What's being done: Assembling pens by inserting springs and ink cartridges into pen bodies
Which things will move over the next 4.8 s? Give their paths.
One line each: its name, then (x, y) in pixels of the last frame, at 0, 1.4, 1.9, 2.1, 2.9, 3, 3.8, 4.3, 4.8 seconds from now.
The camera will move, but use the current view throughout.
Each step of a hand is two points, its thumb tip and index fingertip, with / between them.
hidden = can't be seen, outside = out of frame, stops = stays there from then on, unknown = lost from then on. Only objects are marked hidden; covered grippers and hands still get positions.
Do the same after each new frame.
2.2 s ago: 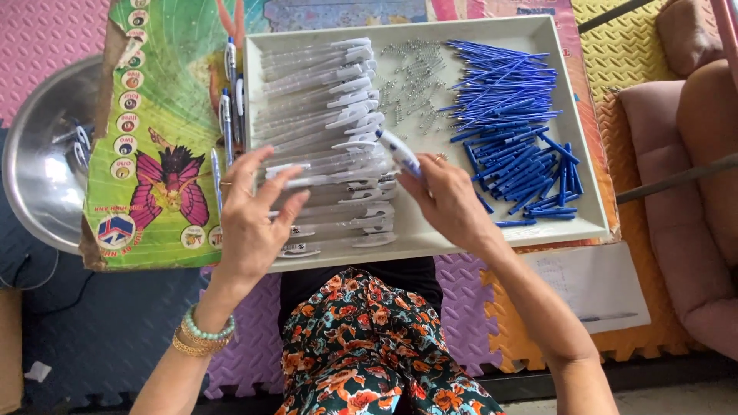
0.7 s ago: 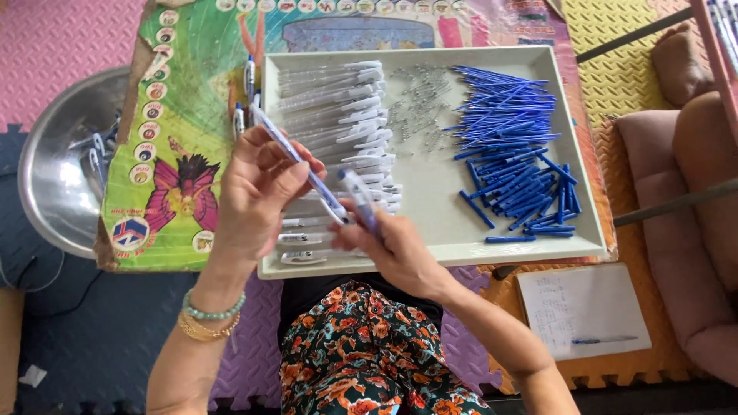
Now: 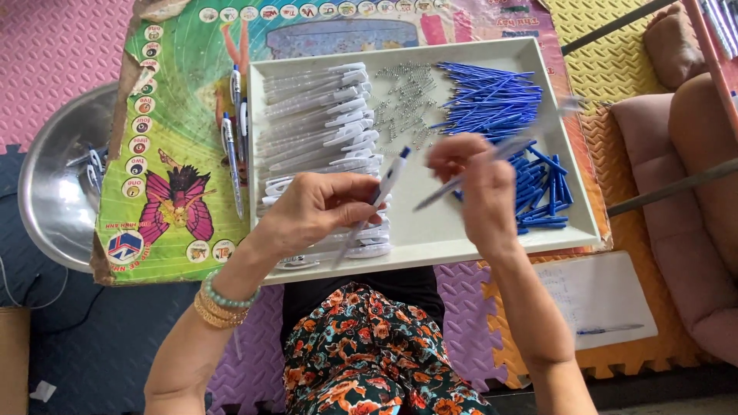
white and blue click pen: (490, 158) (472, 194) (447, 247) (470, 144) (535, 142) (533, 139) (549, 81) (505, 121) (368, 202)
white and blue click pen: (374, 205) (373, 199) (369, 198) (376, 206) (361, 235) (362, 229) (324, 76) (309, 141) (305, 199)
blue pen plunger: hidden hidden hidden hidden (456, 146) (395, 158) stops
left hand: (377, 213)/(390, 188) (383, 207)/(386, 173) (387, 202)/(390, 170) (383, 217)/(399, 184) (381, 235)/(408, 186) (380, 227)/(407, 181) (366, 109)/(365, 99) (343, 157)/(328, 99) (284, 209)/(247, 176)
right hand: (484, 145)/(434, 158) (403, 186)/(412, 184) (384, 212)/(398, 217) (428, 147)/(418, 128) (524, 143)/(532, 134) (498, 143)/(508, 128) (519, 84)/(518, 94) (484, 133)/(485, 126) (373, 202)/(365, 191)

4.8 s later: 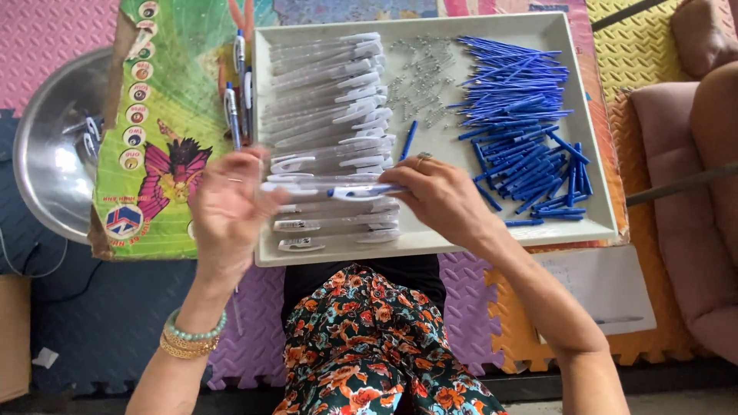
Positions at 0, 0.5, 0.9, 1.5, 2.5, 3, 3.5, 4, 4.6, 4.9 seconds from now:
white and blue click pen: (381, 190) (407, 182) (464, 171) (557, 156) (467, 232) (515, 175) (515, 180) (468, 232) (522, 81) (673, 77)
white and blue click pen: (234, 121) (234, 121) (220, 146) (434, 144) (436, 162) (438, 157) (436, 164) (435, 164) (448, 179) (430, 214)
left hand: (292, 195)/(254, 159) (228, 154)/(206, 122) (228, 154)/(219, 143) (397, 156)/(412, 120) (420, 172)/(424, 140) (415, 169)/(426, 136) (417, 173)/(423, 140) (419, 173)/(422, 138) (420, 200)/(437, 159) (406, 226)/(433, 167)
right hand: (386, 190)/(377, 178) (405, 184)/(397, 167) (452, 172)/(454, 175) (468, 152)/(475, 145) (421, 174)/(418, 173) (442, 153)/(458, 152) (430, 156)/(438, 160) (420, 176)/(420, 178) (479, 109)/(464, 130) (640, 74)/(611, 93)

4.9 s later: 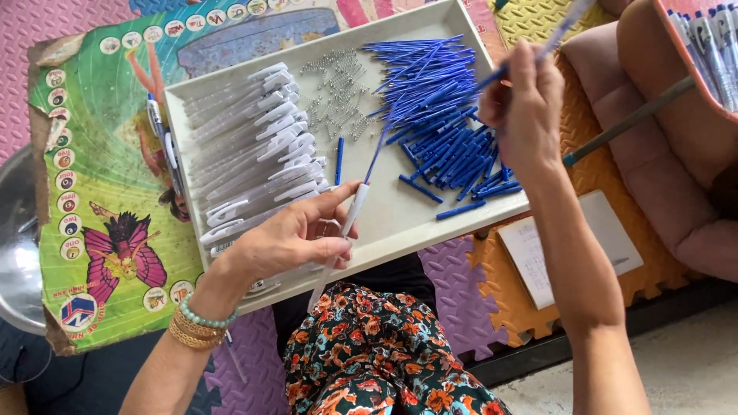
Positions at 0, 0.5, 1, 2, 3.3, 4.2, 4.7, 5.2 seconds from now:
white and blue click pen: (551, 44) (415, 54) (489, 29) (488, 36) (371, 135) (439, 137) (408, 139) (411, 149)
white and blue click pen: (339, 244) (328, 225) (319, 107) (297, 83) hidden hidden hidden hidden
white and blue click pen: (156, 121) (156, 121) (156, 121) (156, 121) (163, 134) (286, 174) (310, 172) (317, 175)
white and blue click pen: (173, 166) (173, 166) (173, 166) (173, 166) (178, 197) (129, 221) stops
thin blue ink refill: (378, 150) (381, 134) hidden hidden hidden hidden hidden hidden
left hand: (348, 248)/(364, 182) (344, 223)/(360, 161) (284, 96)/(285, 101) (316, 95)/(323, 75) (177, 164)/(170, 155) (290, 174)/(290, 145) (317, 183)/(318, 148) (327, 179)/(324, 148)
right hand: (522, 48)/(504, 71) (389, 99)/(376, 111) (457, 45)/(450, 60) (467, 57)/(464, 51) (372, 163)/(360, 159) (358, 149)/(352, 146) (327, 157)/(331, 147) (328, 161)/(333, 154)

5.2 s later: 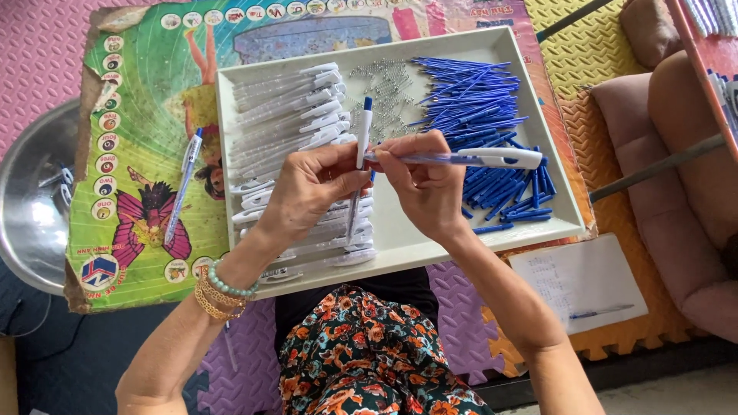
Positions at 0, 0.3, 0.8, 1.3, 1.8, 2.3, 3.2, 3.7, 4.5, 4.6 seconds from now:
white and blue click pen: (461, 158) (416, 238) (441, 98) (527, 126) (526, 66) (540, 60) (531, 52) (533, 57) (551, 103) (523, 136)
white and blue click pen: (359, 171) (366, 174) (378, 203) (369, 240) (370, 198) (331, 173) (262, 128) (271, 141) hidden hidden
white and blue click pen: (184, 186) (184, 186) (184, 186) (184, 186) (184, 186) (184, 186) (184, 186) (184, 186) (221, 136) (279, 156)
left hand: (372, 176)/(371, 146) (378, 180)/(379, 154) (390, 213)/(401, 172) (380, 242)/(402, 181) (369, 215)/(392, 157) (353, 86)/(354, 92) (263, 115)/(238, 102) (223, 111)/(228, 89) (235, 152)/(237, 126) (286, 160)/(291, 136)
right hand: (377, 158)/(384, 152) (379, 190)/(376, 191) (412, 130)/(410, 143) (505, 123)/(499, 142) (491, 84)/(484, 100) (514, 81)/(505, 90) (503, 87)/(499, 96) (505, 88)/(496, 96) (514, 113)/(481, 137) (444, 139)/(442, 145)

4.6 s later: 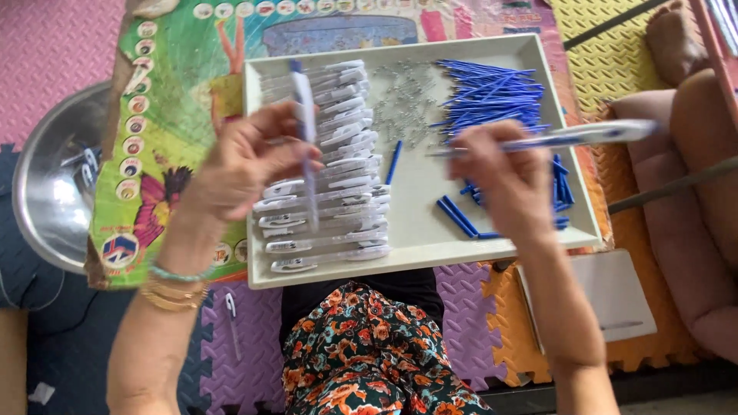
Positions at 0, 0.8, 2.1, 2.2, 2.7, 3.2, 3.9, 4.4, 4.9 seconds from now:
white and blue click pen: (548, 139) (481, 148) (486, 168) (489, 164) (421, 240) (468, 105) (551, 128) (521, 91) (588, 59)
white and blue click pen: (307, 144) (383, 172) (398, 173) (398, 172) (406, 167) (417, 200) (424, 231) (442, 234) (397, 181)
thin blue ink refill: hidden hidden hidden hidden hidden hidden (446, 154) (465, 162) hidden
left hand: (310, 150)/(316, 127) (377, 180)/(388, 153) (388, 179)/(398, 154) (389, 179)/(397, 153) (400, 170)/(405, 147) (407, 205)/(428, 167) (397, 233)/(423, 178) (404, 230)/(432, 180) (379, 181)/(410, 143)
right hand: (468, 139)/(465, 144) (403, 156)/(408, 147) (412, 159)/(422, 153) (410, 159)/(417, 154) (391, 180)/(391, 185) (435, 139)/(430, 149) (527, 131)/(541, 149) (491, 125)/(484, 138) (554, 77)/(543, 104)

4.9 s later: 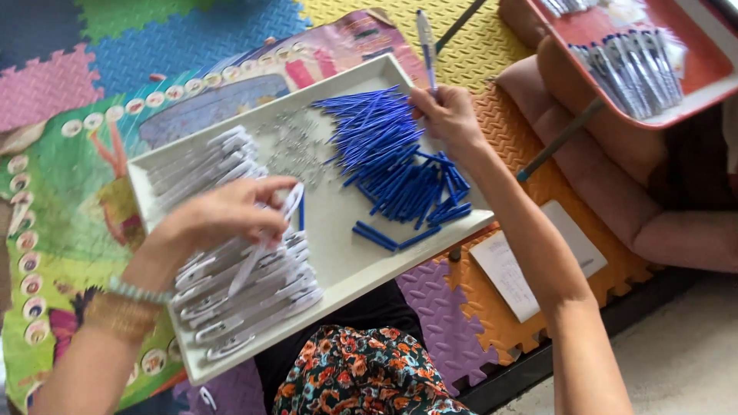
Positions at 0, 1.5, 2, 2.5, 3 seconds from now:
white and blue click pen: (429, 63) (386, 122) (372, 163) (301, 229) (295, 231)
white and blue click pen: (265, 240) (198, 213) (214, 214) hidden hidden
left hand: (286, 230)/(308, 183) (191, 209)/(145, 189) (196, 222)/(195, 204) (182, 240)/(188, 211) (202, 235)/(186, 194)
right hand: (410, 86)/(412, 110) (378, 147)/(379, 152) (372, 177)/(377, 175) (320, 220)/(304, 209) (315, 225)/(298, 208)

